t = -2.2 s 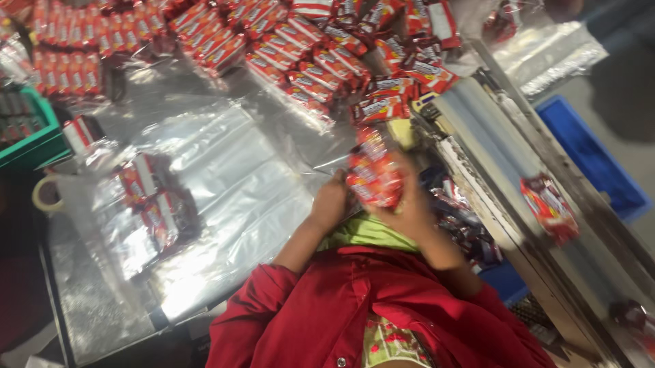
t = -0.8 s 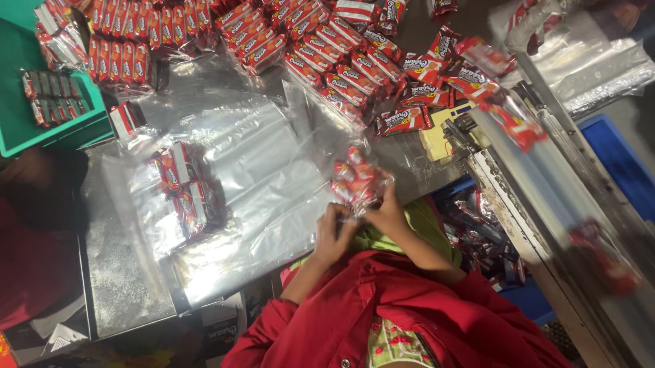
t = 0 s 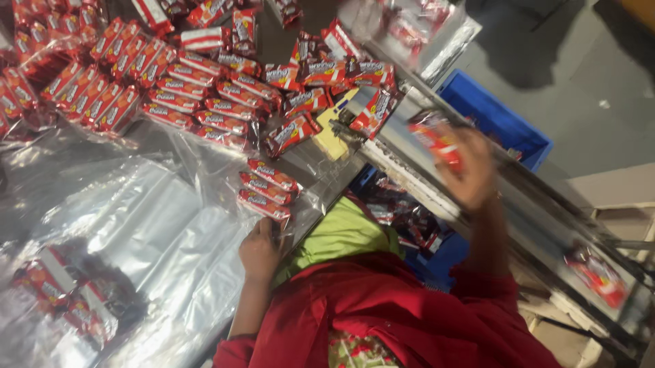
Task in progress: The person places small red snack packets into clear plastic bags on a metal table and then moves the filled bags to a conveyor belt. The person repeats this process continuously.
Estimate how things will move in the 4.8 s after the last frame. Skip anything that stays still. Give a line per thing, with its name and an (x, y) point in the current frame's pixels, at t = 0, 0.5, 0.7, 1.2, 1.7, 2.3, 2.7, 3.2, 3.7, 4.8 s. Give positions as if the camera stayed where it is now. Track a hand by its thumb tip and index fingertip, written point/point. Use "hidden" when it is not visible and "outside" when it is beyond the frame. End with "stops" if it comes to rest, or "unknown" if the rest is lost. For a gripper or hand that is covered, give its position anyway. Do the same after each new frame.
clear plastic bag: (244, 179) (248, 195) (251, 193) (242, 200) (245, 194) (244, 202) (226, 204) (230, 198) (230, 189) (227, 151)
bunch of red snack packets: (268, 189) (268, 183) (258, 162) (240, 183) (240, 180) (242, 181) (234, 181) (213, 167) (216, 156) hidden
bunch of red snack packets: (438, 141) (294, 235) (257, 202) (216, 217) (216, 214) (217, 215) (206, 211) (202, 209) (204, 207) hidden
bunch of red snack packets: hidden hidden hidden hidden (330, 88) (356, 91) (294, 229) (264, 200) (266, 193) hidden
left hand: (287, 230)/(272, 225) (251, 218)/(257, 227) (294, 239)/(293, 233) (272, 230)/(270, 219) (273, 232)/(267, 226) (271, 231)/(267, 226) (246, 224)/(248, 219) (277, 228)/(255, 222) (277, 228)/(255, 221) (271, 283)/(265, 275)
right hand: (429, 157)/(434, 119) (309, 241)/(294, 228) (289, 229)/(294, 187) (327, 261)/(306, 245) (328, 100)/(335, 72) (363, 131)/(372, 69) (314, 234)/(301, 216) (304, 222)/(305, 201) (390, 146)/(399, 97) (272, 147)/(265, 133)

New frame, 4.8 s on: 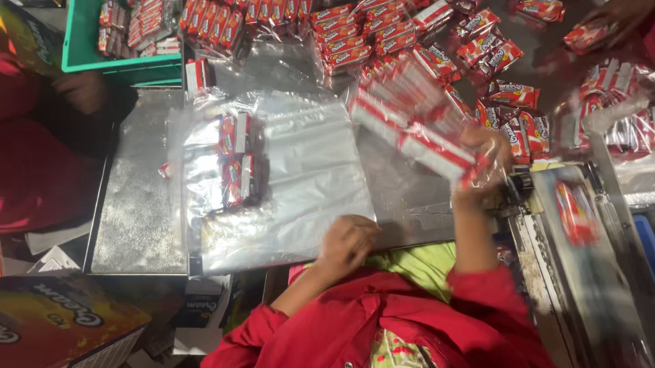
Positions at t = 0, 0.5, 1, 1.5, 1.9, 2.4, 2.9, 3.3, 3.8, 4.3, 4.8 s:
clear plastic bag: (425, 118) (444, 41) stops
clear plastic bag: hidden (398, 166) (393, 150) (405, 148) (405, 169) (399, 164) (399, 175) (407, 179) (400, 173) stops
bunch of red snack packets: hidden hidden (584, 242) (599, 251) (524, 217) (402, 180) (399, 175) (404, 179) (406, 169) (398, 155) (399, 148)
bunch of red snack packets: hidden hidden hidden hidden hidden hidden hidden (599, 190) (391, 221) (366, 175) (368, 170)
left hand: (372, 239)/(378, 229) (379, 207)/(385, 198) (386, 198)/(387, 192) (395, 202)/(399, 192) (406, 216)/(413, 205) (387, 206)/(384, 184) (391, 214)/(384, 200) (394, 214)/(383, 204) (381, 208)/(377, 205) (383, 214)/(384, 205) (385, 216)/(391, 202)
right hand: (446, 141)/(449, 126) (445, 166)/(442, 155) (562, 251)/(602, 227) (577, 268)/(631, 248) (502, 238)/(559, 200) (391, 208)/(397, 192) (418, 228)/(426, 210) (572, 207)/(612, 180) (395, 235)/(396, 216) (416, 257)/(409, 231) (562, 242)/(614, 217)

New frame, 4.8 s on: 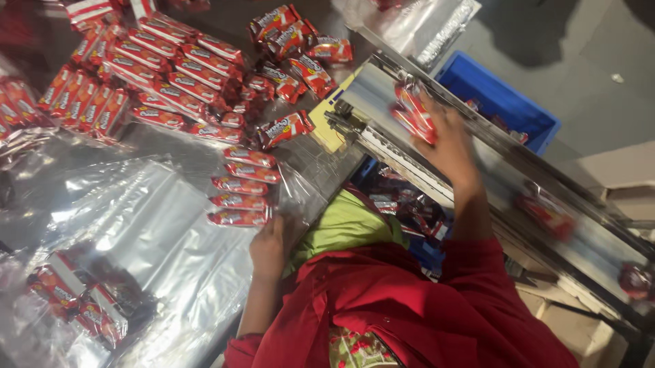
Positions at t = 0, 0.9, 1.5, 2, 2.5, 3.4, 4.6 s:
clear plastic bag: (258, 189) (244, 188) (233, 185) (235, 181) (237, 182) (185, 72) (185, 72)
clear plastic bag: hidden hidden hidden hidden hidden (200, 229) (212, 216)
bunch of red snack packets: (249, 171) (210, 171) (212, 162) (213, 159) (188, 162) hidden hidden
bunch of red snack packets: (239, 210) (210, 210) (199, 203) (201, 202) (183, 206) hidden hidden
bunch of red snack packets: (414, 110) (263, 185) (264, 189) (265, 188) (244, 174) hidden hidden
bunch of red snack packets: hidden hidden (404, 124) (356, 210) (255, 218) hidden hidden
left hand: (287, 231)/(282, 217) (301, 229)/(294, 226) (278, 225)/(252, 217) (259, 222)/(255, 223) (243, 250)/(234, 245) (255, 288)/(224, 270) (223, 247)/(221, 244)
right hand: (414, 146)/(427, 102) (273, 192)/(273, 173) (407, 144)/(414, 106) (361, 229)/(350, 185) (271, 235)/(266, 205) (255, 189)/(244, 169) (424, 141)/(430, 93)

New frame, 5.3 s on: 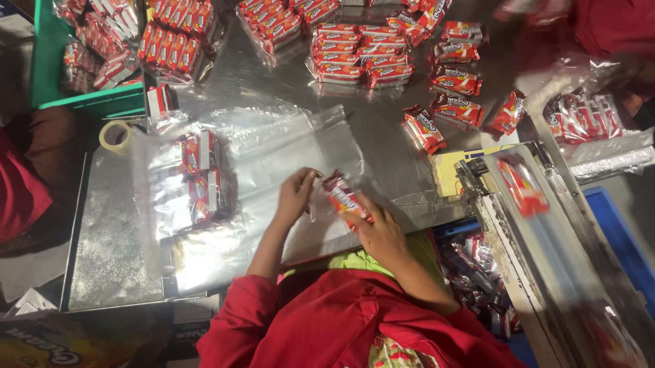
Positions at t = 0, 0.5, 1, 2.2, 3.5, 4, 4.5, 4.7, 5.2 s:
clear plastic bag: (317, 169) (351, 165) (387, 160) (393, 150) (394, 153) (402, 150) (395, 156) (398, 154) (390, 140)
bunch of red snack packets: (346, 199) (362, 185) (372, 170) (387, 137) (379, 129) (376, 133) (367, 141) (377, 137) (372, 120)
bunch of red snack packets: hidden hidden hidden (353, 155) (346, 151) (343, 149) (339, 158) (346, 155) (347, 140)
bunch of red snack packets: hidden hidden hidden hidden (393, 184) (390, 181) (391, 185) (399, 184) (408, 153)
bunch of red snack packets: hidden hidden hidden hidden hidden hidden (508, 216) (385, 244) (378, 178)
left hand: (319, 179)/(323, 179) (320, 198)/(322, 197) (370, 213)/(362, 201) (366, 206)/(367, 207) (386, 203)/(386, 201) (379, 212)/(367, 201) (376, 205)/(368, 206) (373, 194)/(370, 200) (325, 205)/(331, 188)
right hand: (356, 227)/(339, 212) (367, 197)/(376, 185) (372, 227)/(375, 213) (366, 205)/(372, 177) (398, 211)/(400, 192) (477, 206)/(492, 198) (494, 239)/(511, 206) (398, 255)/(399, 231) (391, 198)/(408, 182)

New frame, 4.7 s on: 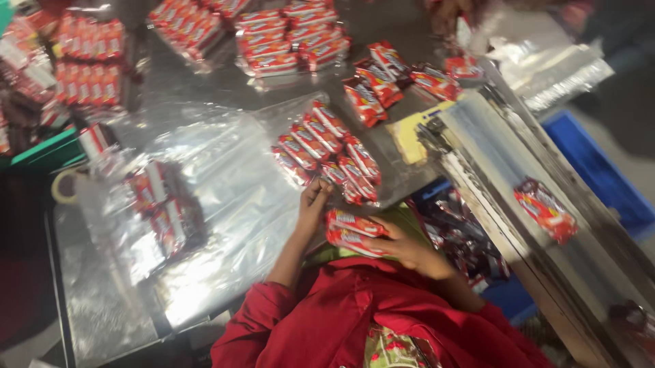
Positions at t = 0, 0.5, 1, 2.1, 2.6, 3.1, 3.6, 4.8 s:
clear plastic bag: (325, 151) (319, 139) (189, 65) stops
clear plastic bag: hidden hidden (293, 170) (311, 153) (301, 169) (316, 156) (330, 163) (318, 168)
bunch of red snack packets: (317, 131) (307, 116) hidden hidden hidden hidden hidden hidden
bunch of red snack packets: (293, 158) (289, 143) hidden hidden hidden hidden hidden hidden
bunch of red snack packets: (353, 172) (353, 138) hidden hidden hidden hidden hidden hidden
bunch of red snack packets: (357, 234) (331, 171) hidden hidden hidden hidden hidden hidden
bunch of red snack packets: hidden hidden hidden (485, 128) (326, 204) (326, 170) (338, 164) (312, 151)
bunch of red snack packets: hidden hidden hidden hidden hidden hidden (462, 94) (282, 177)
left hand: (331, 189)/(330, 196) (283, 215)/(284, 197) (301, 234)/(299, 220) (325, 210)/(332, 198) (316, 189)/(317, 184) (338, 216)/(317, 202) (342, 207)/(330, 203) (330, 209)/(326, 198)
right hand: (372, 241)/(369, 216) (348, 188)/(363, 166) (302, 129)/(291, 117) (472, 167)/(506, 113) (339, 219)/(328, 200) (336, 205)/(344, 182) (452, 108)/(466, 72) (482, 164)/(496, 130)

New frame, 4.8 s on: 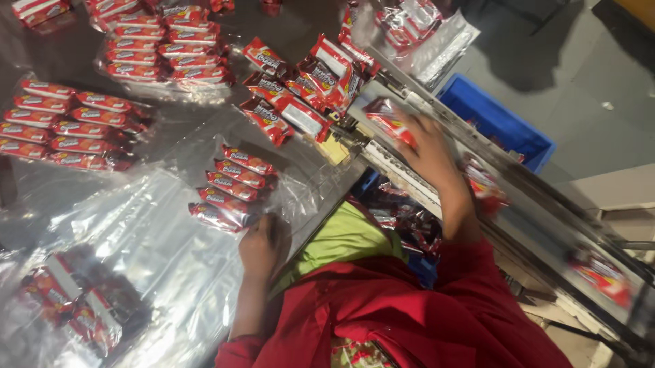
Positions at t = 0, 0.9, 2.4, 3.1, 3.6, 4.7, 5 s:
clear plastic bag: (251, 189) (245, 192) (238, 173) (127, 97) stops
clear plastic bag: hidden hidden hidden (228, 199) (237, 175) (235, 197) (242, 190)
bunch of red snack packets: (241, 174) (236, 171) (209, 151) hidden hidden hidden hidden
bunch of red snack packets: (218, 210) (216, 207) (208, 189) hidden hidden hidden hidden
bunch of red snack packets: (392, 123) (305, 228) (263, 160) hidden hidden hidden hidden
bunch of red snack packets: hidden hidden hidden hidden (407, 129) (275, 218) (273, 192)
left hand: (279, 224)/(271, 215) (260, 214)/(264, 215) (289, 242)/(286, 229) (275, 239)/(272, 226) (270, 223)/(265, 221) (241, 202)/(251, 204) (253, 242)/(240, 234)
right hand: (401, 136)/(402, 101) (315, 230)/(308, 198) (298, 196)/(300, 175) (231, 159)/(212, 149) (406, 150)/(409, 113) (304, 233)/(272, 215) (279, 211)/(281, 185)

